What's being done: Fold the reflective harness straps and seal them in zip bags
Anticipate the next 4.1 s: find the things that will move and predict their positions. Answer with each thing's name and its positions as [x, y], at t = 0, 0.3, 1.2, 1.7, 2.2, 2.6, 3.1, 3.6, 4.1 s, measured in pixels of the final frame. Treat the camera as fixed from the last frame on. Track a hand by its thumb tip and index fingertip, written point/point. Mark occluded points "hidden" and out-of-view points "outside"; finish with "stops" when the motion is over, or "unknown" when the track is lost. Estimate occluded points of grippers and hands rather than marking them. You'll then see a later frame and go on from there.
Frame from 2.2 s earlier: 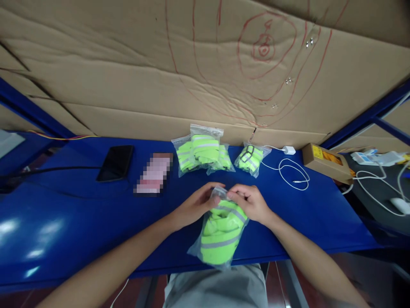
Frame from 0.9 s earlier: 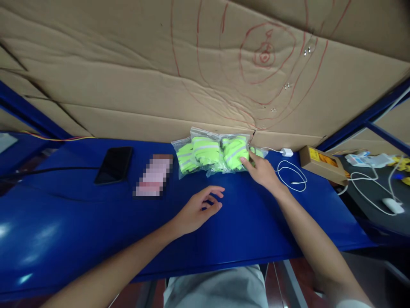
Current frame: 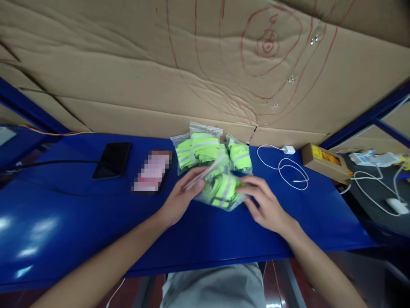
neon reflective harness strap: [222, 188] [230, 184] [232, 182] [231, 182] [229, 182] [231, 183] [220, 196] [214, 188] [217, 194]
clear zip bag: [218, 184] [227, 187] [229, 186] [230, 187] [227, 187] [228, 186] [231, 200] [221, 189] [223, 194]
left hand: [206, 181]/[210, 173] [212, 182]/[214, 185] [221, 199]/[216, 198] [222, 197]/[217, 201] [222, 203]/[216, 210] [212, 193]/[207, 207] [214, 203]/[210, 167] [212, 184]/[208, 177] [216, 194]/[213, 184]
right hand: [247, 195]/[238, 187] [250, 181]/[235, 174] [219, 202]/[222, 208] [221, 202]/[222, 209] [222, 203]/[220, 207] [239, 190]/[239, 197] [250, 177]/[249, 184] [230, 205]/[227, 180] [227, 206]/[227, 181]

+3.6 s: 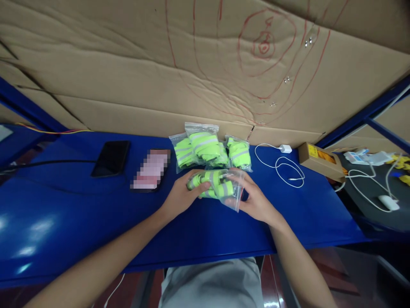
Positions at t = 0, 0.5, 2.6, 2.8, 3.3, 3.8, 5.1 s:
neon reflective harness strap: [212, 185] [215, 190] [267, 180] stops
neon reflective harness strap: [205, 145] [205, 145] [205, 145] [205, 145] [213, 165] [219, 182] [212, 168]
clear zip bag: [219, 187] [221, 191] [269, 152] stops
clear zip bag: [204, 141] [204, 141] [204, 141] [204, 141] [209, 161] [214, 187] [206, 167]
left hand: [210, 181]/[207, 175] [214, 192]/[211, 182] [211, 183]/[215, 179] [206, 176]/[208, 178] [185, 158]/[183, 155] [205, 183]/[202, 184] [183, 162]/[187, 159]
right hand: [227, 202]/[225, 177] [225, 203]/[225, 179] [282, 141]/[295, 135] [224, 147]/[233, 134] [227, 176]/[223, 157] [216, 186]/[215, 185] [232, 162]/[225, 166]

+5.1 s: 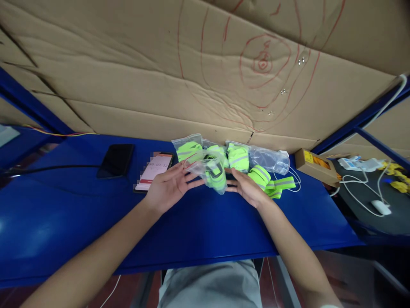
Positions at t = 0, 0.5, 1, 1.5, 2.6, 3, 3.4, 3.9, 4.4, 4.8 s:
neon reflective harness strap: [238, 158] [238, 158] [238, 158] [238, 158] [240, 156] [270, 136] [228, 183] [233, 179] [235, 183] [235, 184]
neon reflective harness strap: [215, 170] [228, 167] [260, 168] [265, 175] [269, 197] [268, 186] stops
clear zip bag: [238, 157] [238, 157] [238, 157] [238, 157] [239, 155] [267, 133] [224, 183] [231, 183] stops
clear zip bag: [209, 169] [225, 170] [274, 145] [319, 122] [277, 148] stops
left hand: [187, 165]/[191, 162] [184, 166]/[191, 166] [207, 183]/[211, 177] [224, 205]/[226, 184] [273, 204]/[268, 187] [258, 177]/[262, 179] [210, 182]/[209, 182] [224, 199]/[219, 202] [221, 201]/[221, 202] [223, 203]/[221, 204]
right hand: [233, 166]/[225, 169] [246, 164]/[246, 162] [298, 124]/[303, 122] [334, 115]/[335, 114] [241, 156]/[245, 149] [275, 153]/[278, 128] [244, 188]/[226, 175] [219, 204]/[223, 208] [218, 210]/[221, 208] [222, 213]/[221, 211]

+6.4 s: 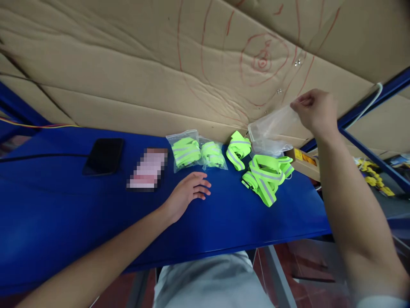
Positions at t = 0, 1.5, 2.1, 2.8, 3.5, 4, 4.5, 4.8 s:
neon reflective harness strap: [213, 154] [225, 184] [228, 185] [242, 136] [213, 148] stops
neon reflective harness strap: [186, 151] [186, 151] [186, 151] [186, 151] [186, 151] [186, 149] [186, 167] [204, 199]
clear zip bag: [274, 127] [278, 144] [278, 144] [278, 144] hidden hidden hidden hidden
clear zip bag: [213, 153] [221, 184] [221, 186] [242, 135] [278, 140] [264, 144] [271, 146] [271, 146]
clear zip bag: [184, 149] [184, 149] [184, 149] [184, 149] [184, 149] [184, 144] [178, 167] [207, 199]
left hand: [205, 179]/[206, 178] [216, 197]/[212, 200] [207, 184]/[202, 188] [201, 172]/[199, 173] [202, 177]/[202, 177] [188, 165]/[195, 150] [164, 173]/[165, 162] [178, 197]/[174, 183]
right hand: [289, 108]/[294, 108] [210, 203]/[212, 200] [239, 194]/[235, 194] [261, 141]/[261, 142] [298, 140]/[309, 130] [268, 147]/[268, 146] [231, 193]/[233, 173] [236, 199]/[232, 207]

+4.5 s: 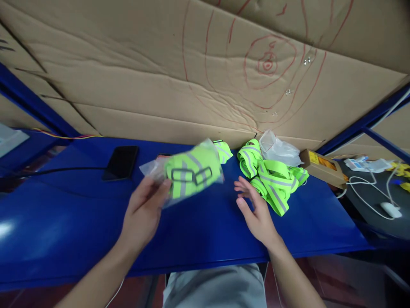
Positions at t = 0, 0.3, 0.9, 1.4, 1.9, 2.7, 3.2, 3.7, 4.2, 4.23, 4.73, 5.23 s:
neon reflective harness strap: [191, 173] [209, 206] [213, 211] [210, 209] [200, 206] [224, 216] [220, 217] [223, 206] [256, 144] [252, 147] [246, 156] [241, 153]
clear zip bag: [184, 174] [213, 206] [220, 216] [218, 212] [206, 208] [234, 220] [223, 228] [213, 214] [274, 122] [265, 125] [280, 119] [278, 133]
left hand: [169, 180]/[171, 169] [184, 203]/[181, 188] [227, 244]/[226, 231] [220, 241]/[225, 228] [214, 233]/[219, 228] [233, 250]/[237, 254] [201, 226]/[204, 225] [189, 204]/[185, 200] [190, 214]/[186, 217] [189, 214]/[187, 217] [203, 221]/[207, 219] [224, 220]/[235, 213]
right hand: [236, 200]/[239, 179] [242, 207]/[238, 215] [234, 231]/[231, 235] [230, 227]/[224, 236] [220, 228]/[218, 229] [233, 251]/[238, 252] [233, 262]/[235, 266] [246, 204]/[247, 201] [281, 120]/[280, 125] [278, 121]/[278, 125] [305, 107]/[306, 113] unknown

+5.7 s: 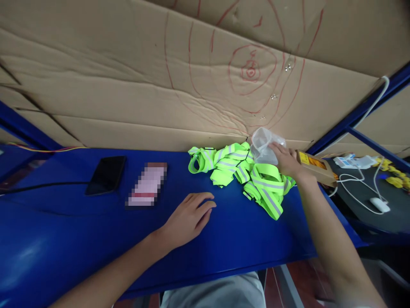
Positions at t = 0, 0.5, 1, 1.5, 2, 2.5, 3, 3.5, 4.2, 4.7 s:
clear zip bag: [266, 145] [255, 154] [215, 190] [215, 201] [217, 201] [221, 189] [218, 194] [222, 212] [217, 211] [219, 198]
left hand: [208, 210]/[218, 208] [203, 195]/[210, 190] [202, 195]/[201, 189] [201, 192]/[204, 184] [202, 193]/[203, 185] [202, 194]/[198, 184] [202, 193]/[197, 185] [204, 228]/[203, 195] [210, 243]/[218, 228] [198, 201]/[202, 189]
right hand: [266, 160]/[270, 153] [259, 173]/[254, 167] [222, 205]/[223, 181] [227, 188]/[224, 175] [236, 193]/[233, 175] [250, 172]/[240, 168] [252, 199]/[251, 197] [224, 214]/[219, 195] [225, 203]/[217, 188] [231, 202]/[227, 178]

